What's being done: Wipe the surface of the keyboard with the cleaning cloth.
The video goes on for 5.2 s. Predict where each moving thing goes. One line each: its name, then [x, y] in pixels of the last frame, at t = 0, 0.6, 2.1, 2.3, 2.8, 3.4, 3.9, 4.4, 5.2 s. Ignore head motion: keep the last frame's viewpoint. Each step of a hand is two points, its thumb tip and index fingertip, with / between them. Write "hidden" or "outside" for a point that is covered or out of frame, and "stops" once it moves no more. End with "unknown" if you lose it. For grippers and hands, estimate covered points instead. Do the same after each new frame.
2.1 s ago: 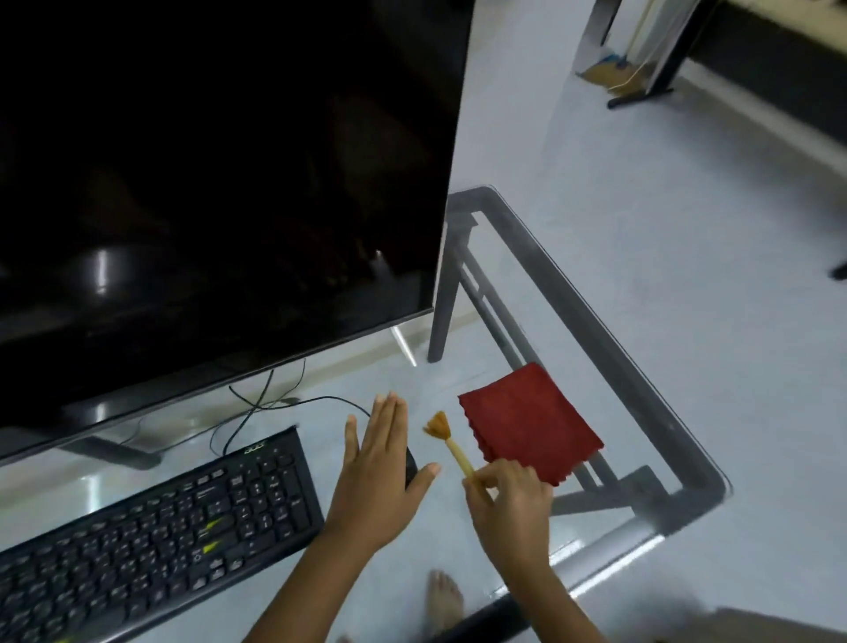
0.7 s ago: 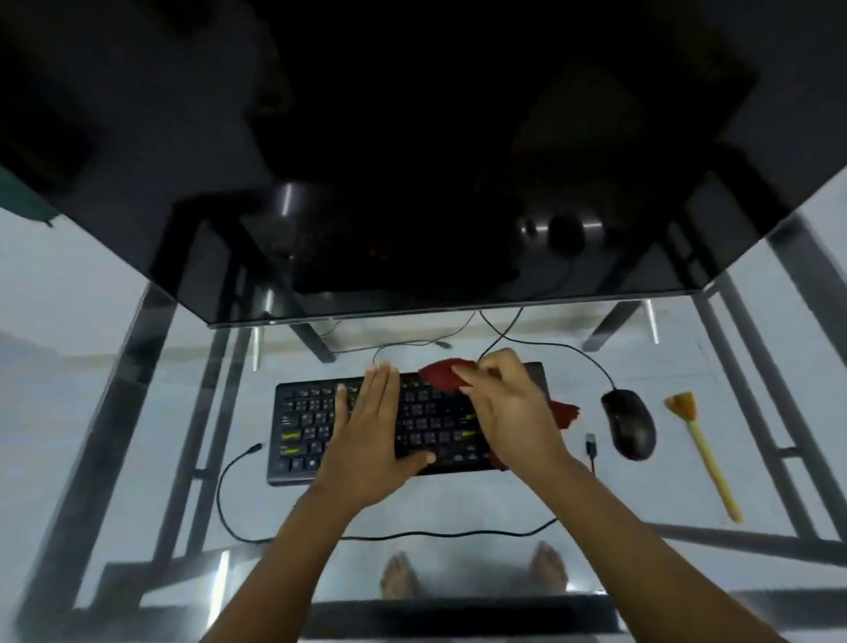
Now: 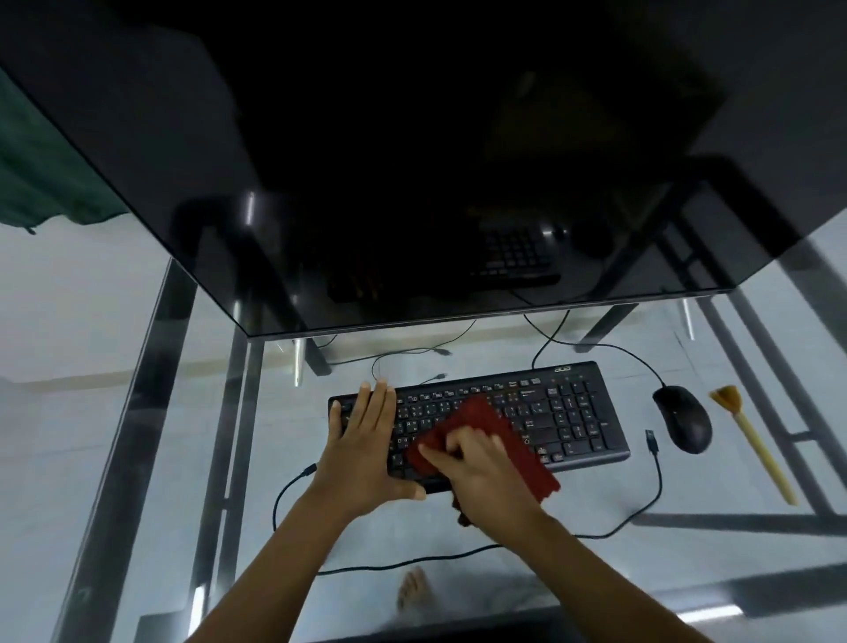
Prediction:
red cleaning cloth: [490, 427] [513, 404] [538, 421] [476, 400] [445, 426] [468, 423] [405, 425] [400, 396] [367, 472]
left hand: [431, 486]/[387, 381] [429, 487]/[388, 382] [431, 487]/[389, 380] [431, 488]/[387, 383] [371, 504]/[339, 381] [370, 500]/[324, 391] [369, 502]/[318, 390] [370, 500]/[319, 389] [369, 502]/[327, 390]
right hand: [437, 464]/[428, 449] [494, 435]/[475, 419] [469, 386]/[458, 369] [424, 425]/[413, 414] [386, 463]/[368, 432] [410, 420]/[399, 385] [342, 455]/[324, 431] [410, 441]/[381, 416] [345, 435]/[338, 425]

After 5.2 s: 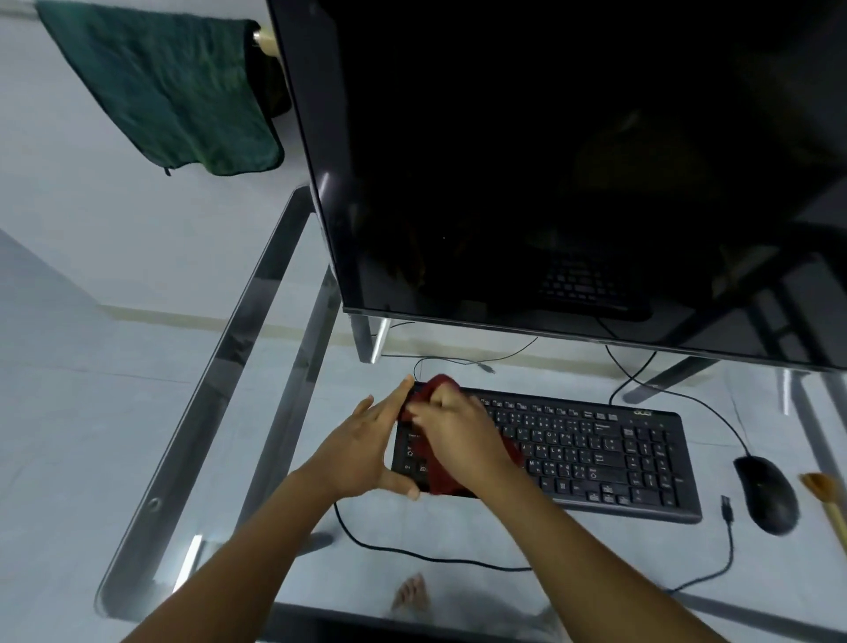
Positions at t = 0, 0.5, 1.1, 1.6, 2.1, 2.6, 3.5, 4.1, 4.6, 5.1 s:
red cleaning cloth: [434, 461] [462, 431] [479, 437] [475, 440] [493, 448] [464, 459] [586, 424] [676, 459] [693, 457] [638, 460]
left hand: [433, 491]/[411, 373] [431, 491]/[408, 372] [433, 489]/[411, 372] [426, 503]/[410, 377] [430, 500]/[414, 378] [426, 500]/[412, 378] [573, 467]/[551, 392] [589, 483]/[562, 413] [588, 513]/[572, 405] [583, 510]/[573, 405]
right hand: [417, 421]/[410, 410] [405, 464]/[396, 459] [491, 393]/[481, 375] [403, 480]/[420, 474] [448, 484]/[421, 468] [456, 422]/[444, 396] [589, 423]/[585, 396] [654, 420]/[655, 412] [641, 456]/[642, 478] [655, 430]/[643, 402]

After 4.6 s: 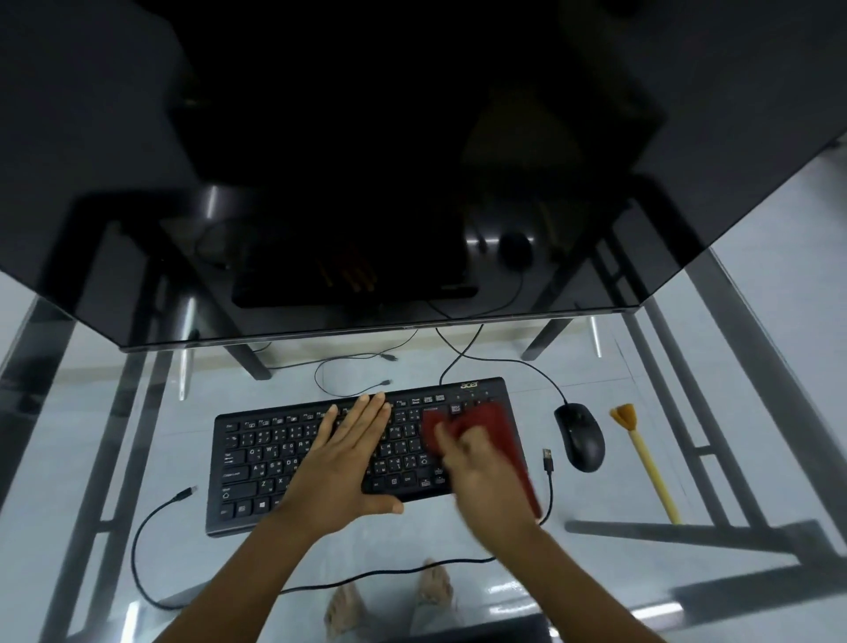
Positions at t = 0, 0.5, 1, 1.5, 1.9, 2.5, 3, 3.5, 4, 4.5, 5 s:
red cleaning cloth: [490, 426] [463, 435] [490, 404] [488, 446] [501, 454] [451, 396] [470, 428] [473, 451] [485, 432] [442, 414] [486, 438]
left hand: [408, 503]/[386, 399] [406, 501]/[388, 398] [406, 499]/[364, 393] [406, 499]/[364, 393] [407, 499]/[364, 394] [407, 499]/[362, 394] [406, 501]/[364, 396] [405, 502]/[366, 397] [409, 499]/[369, 392] [404, 508]/[365, 413] [407, 503]/[363, 415]
right hand: [443, 438]/[450, 457] [474, 402]/[464, 377] [440, 425]/[456, 435] [464, 494]/[488, 494] [492, 428]/[495, 407] [433, 415]/[430, 400] [443, 420]/[457, 416] [452, 502]/[439, 485] [486, 417]/[486, 395] [415, 440]/[387, 410] [468, 440]/[463, 416]

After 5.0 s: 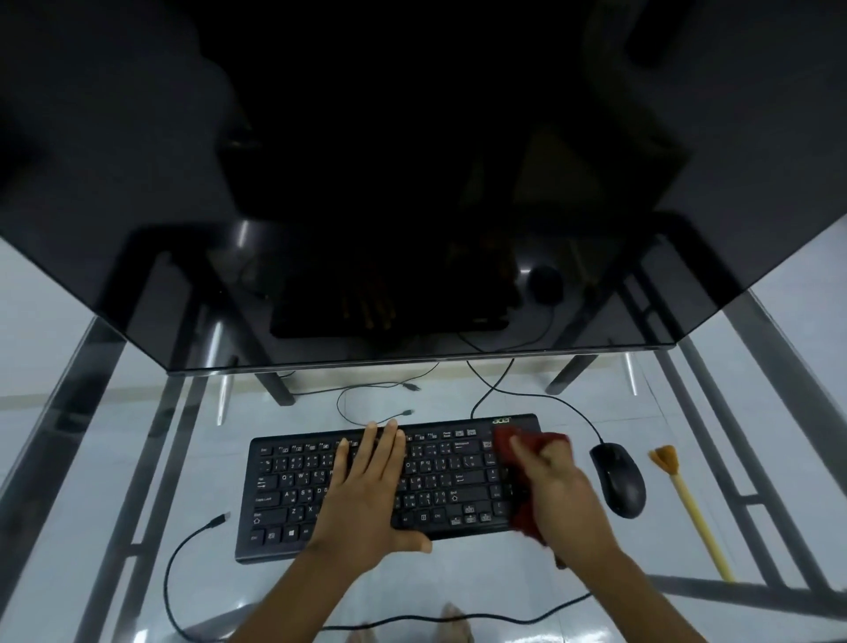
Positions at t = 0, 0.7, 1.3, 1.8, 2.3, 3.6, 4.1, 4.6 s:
red cleaning cloth: [521, 477] [465, 449] [455, 481] [417, 464] [360, 471] hidden [345, 468] [342, 500]
left hand: [439, 543]/[394, 447] [437, 537]/[397, 425] [385, 547]/[352, 421] [303, 541]/[247, 441] [303, 544]/[249, 439] unknown
right hand: [502, 478]/[497, 453] [463, 447]/[458, 422] [435, 525]/[448, 523] [397, 504]/[378, 467] [354, 443]/[353, 421] unknown

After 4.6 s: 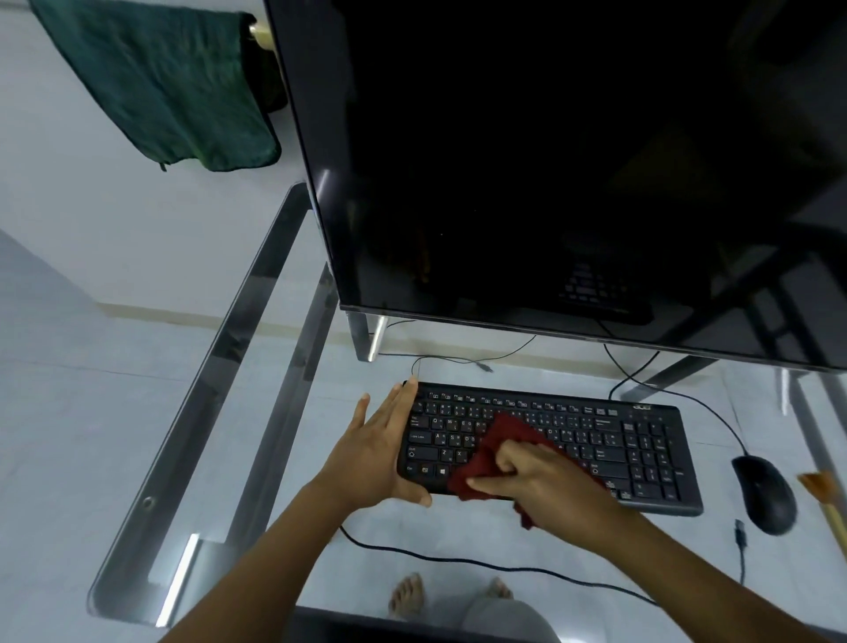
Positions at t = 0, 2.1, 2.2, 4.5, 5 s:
red cleaning cloth: [495, 451] [545, 420] [520, 427] [655, 450] [794, 507]
left hand: [440, 500]/[412, 380] [442, 498]/[424, 379] [447, 492]/[424, 376] [584, 502]/[561, 402] [770, 513]/[703, 415]
right hand: [490, 500]/[481, 490] [518, 445]/[497, 412] [513, 470]/[487, 437] [627, 465]/[620, 446] outside

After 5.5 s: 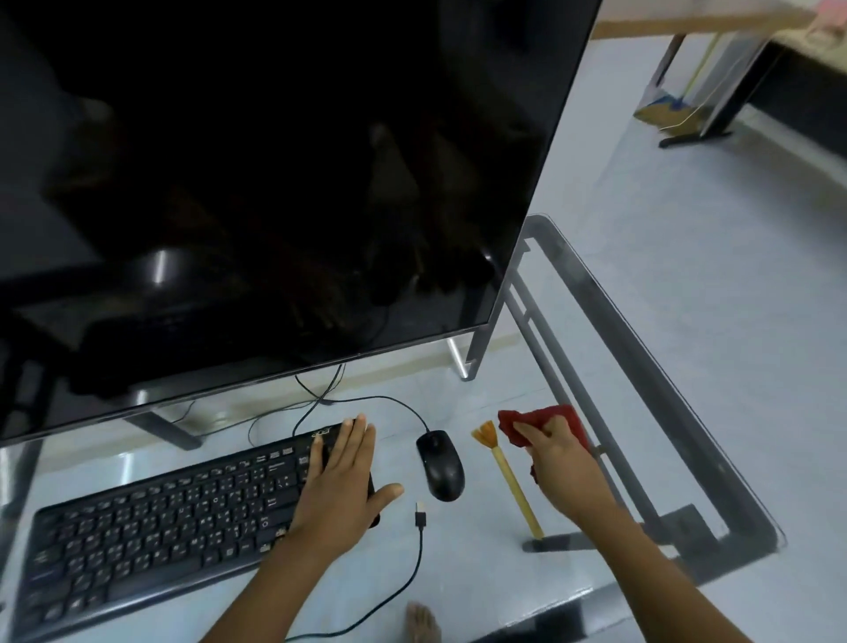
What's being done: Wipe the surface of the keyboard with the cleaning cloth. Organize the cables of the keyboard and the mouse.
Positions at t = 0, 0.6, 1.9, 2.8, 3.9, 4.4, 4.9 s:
red cleaning cloth: [545, 424] [532, 443] stops
black keyboard: [199, 524] [199, 524] [171, 453] [178, 432] stops
black wired mouse: [441, 465] [441, 465] [441, 465] [441, 465] [413, 401] [411, 371] [398, 363]
left hand: [400, 483]/[367, 417] [292, 497]/[256, 436] [106, 522]/[24, 482] [102, 489]/[36, 461] [284, 450]/[266, 412] [269, 452]/[248, 417] [246, 457]/[231, 417]
right hand: [524, 449]/[517, 425] [356, 443]/[349, 407] [286, 477]/[318, 402] [306, 431]/[328, 383] [418, 416]/[429, 392] [424, 397]/[430, 366] [416, 397]/[424, 363]

